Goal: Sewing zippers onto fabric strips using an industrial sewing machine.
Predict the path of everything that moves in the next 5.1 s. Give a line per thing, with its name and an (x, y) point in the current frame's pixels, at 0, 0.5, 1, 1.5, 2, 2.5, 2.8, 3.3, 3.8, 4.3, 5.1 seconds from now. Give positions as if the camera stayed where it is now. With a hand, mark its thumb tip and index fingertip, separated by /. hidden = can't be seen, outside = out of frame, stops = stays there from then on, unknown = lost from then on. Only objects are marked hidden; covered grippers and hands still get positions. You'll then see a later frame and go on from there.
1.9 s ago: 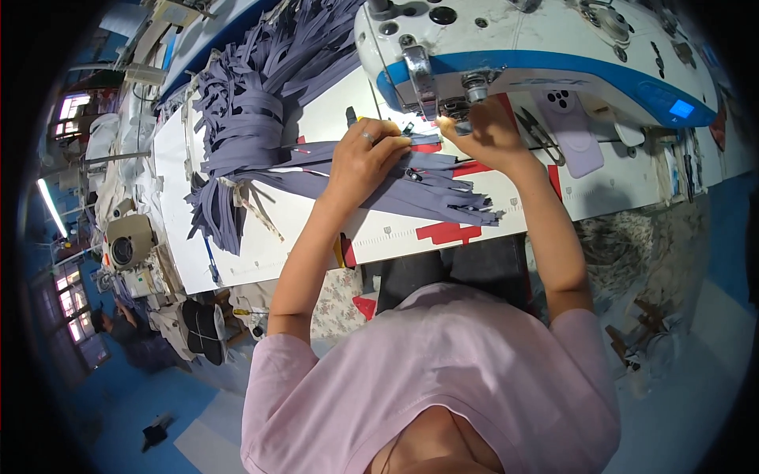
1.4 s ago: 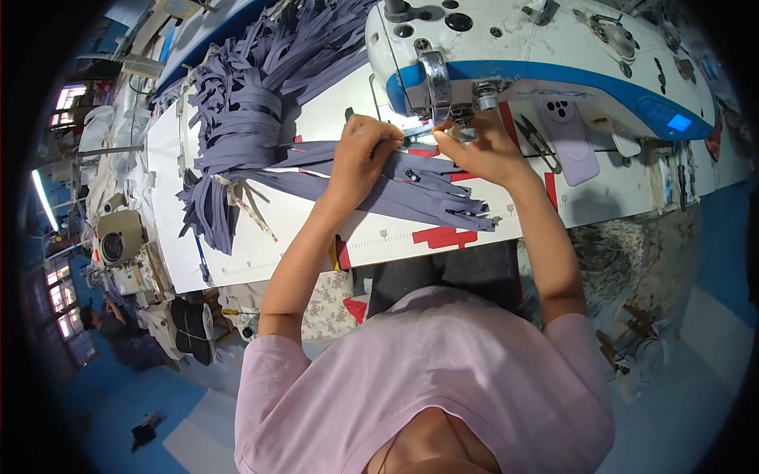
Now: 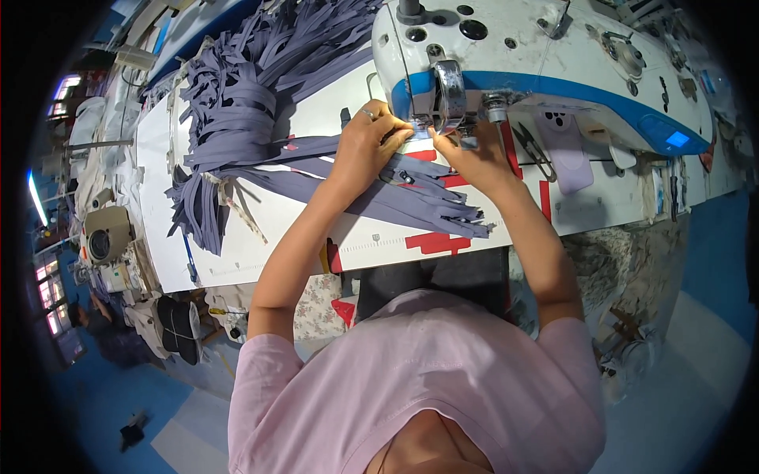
gray-purple zipper: (326, 145) (327, 141) (328, 141) (328, 140) (327, 139) (327, 138) (326, 140) (324, 140) (262, 145) (259, 178) (259, 178)
left hand: (408, 136)/(401, 127) (404, 130)/(392, 124) (402, 129)/(395, 119) (400, 123)/(398, 112) (402, 122)/(398, 112) (400, 122)/(397, 112) (399, 123)/(397, 113) (401, 123)/(395, 112) (297, 105)/(294, 103) (389, 169)/(391, 151) (396, 139)/(387, 128)
right hand: (433, 134)/(437, 120) (433, 135)/(440, 119) (433, 137)/(441, 122) (417, 142)/(454, 114) (422, 129)/(443, 110) (426, 127)/(442, 112) (427, 128)/(443, 112) (431, 129)/(442, 116) (458, 117)/(463, 118) (451, 130)/(460, 121) (455, 136)/(463, 133)

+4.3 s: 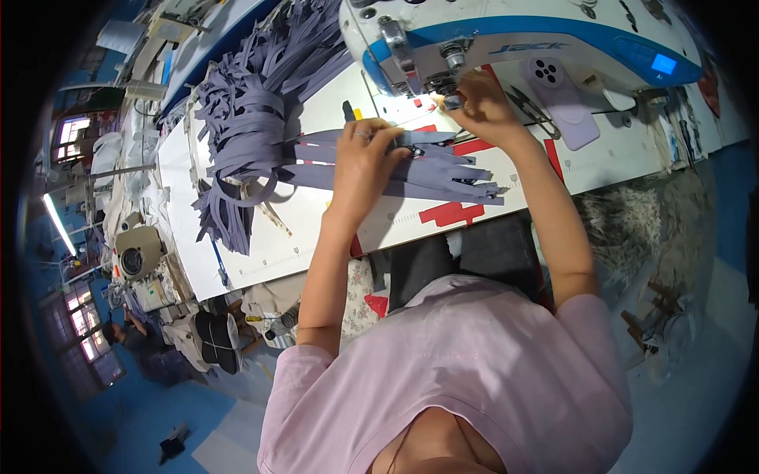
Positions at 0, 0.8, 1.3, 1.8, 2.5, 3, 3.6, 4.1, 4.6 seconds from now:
gray-purple zipper: (332, 139) (335, 139) (332, 139) (342, 154) (340, 157) (339, 153) stops
left hand: (396, 151)/(395, 133) (398, 122)/(389, 113) (390, 121)/(385, 111) (415, 131)/(416, 119) (416, 129)/(417, 119) (417, 125)/(415, 116) (419, 123)/(413, 118) (406, 115)/(393, 109) (407, 115)/(401, 105)
right hand: (448, 105)/(455, 94) (453, 110)/(461, 105) (438, 118)/(455, 112) (435, 120)/(457, 113) (441, 117)/(448, 111) (447, 121)/(456, 114) (434, 117)/(443, 102) (433, 111)/(436, 101) (432, 120)/(436, 99)

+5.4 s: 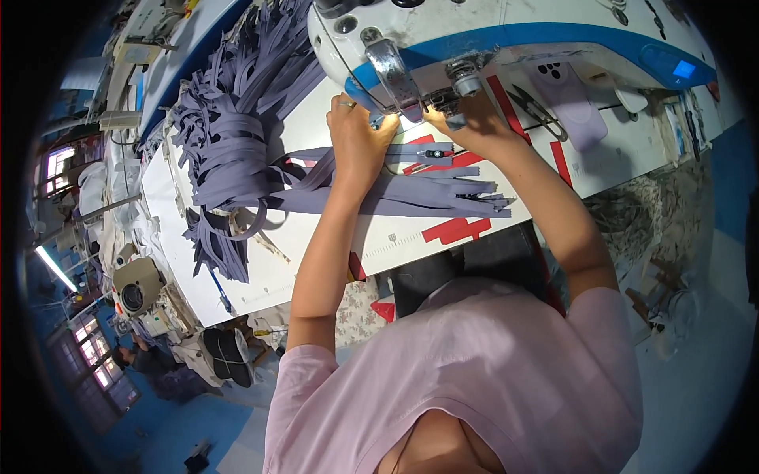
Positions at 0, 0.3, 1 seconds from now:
right hand: (417, 123)/(428, 93) (414, 127)/(428, 94) (427, 105)/(427, 95)

